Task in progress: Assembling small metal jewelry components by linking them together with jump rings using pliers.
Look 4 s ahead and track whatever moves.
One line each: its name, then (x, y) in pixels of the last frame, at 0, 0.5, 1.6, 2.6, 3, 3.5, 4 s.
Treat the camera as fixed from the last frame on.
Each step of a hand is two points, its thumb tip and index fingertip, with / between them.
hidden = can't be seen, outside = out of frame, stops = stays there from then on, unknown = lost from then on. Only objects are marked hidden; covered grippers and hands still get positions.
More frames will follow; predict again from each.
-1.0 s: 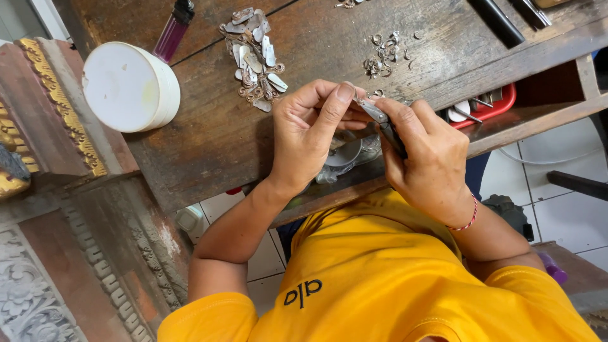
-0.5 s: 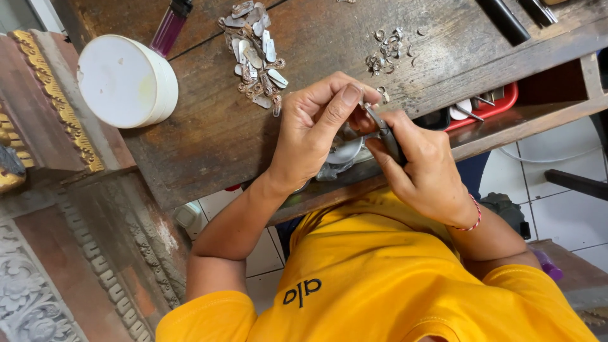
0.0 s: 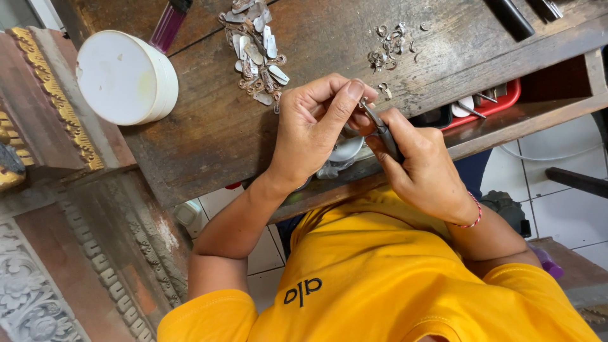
black-handled metal pliers: (383, 130) (386, 134) (384, 131) (570, 95) (576, 23) (539, 45) (516, 66)
small metal jewelry piece: (363, 100) (364, 106) (362, 103) (354, 78) (359, 77) (353, 64) (356, 67)
left hand: (358, 88)/(374, 102) (361, 93)/(374, 104) (361, 89)/(374, 103) (360, 91)/(340, 56) (362, 89)/(358, 57) (355, 74)/(352, 47) (359, 75)/(356, 49)
right hand: (378, 145)/(370, 133) (381, 141)/(376, 117) (380, 144)/(368, 120) (518, 98)/(529, 77) (561, 13)/outside (534, 40)/(523, 8) (504, 59)/(491, 38)

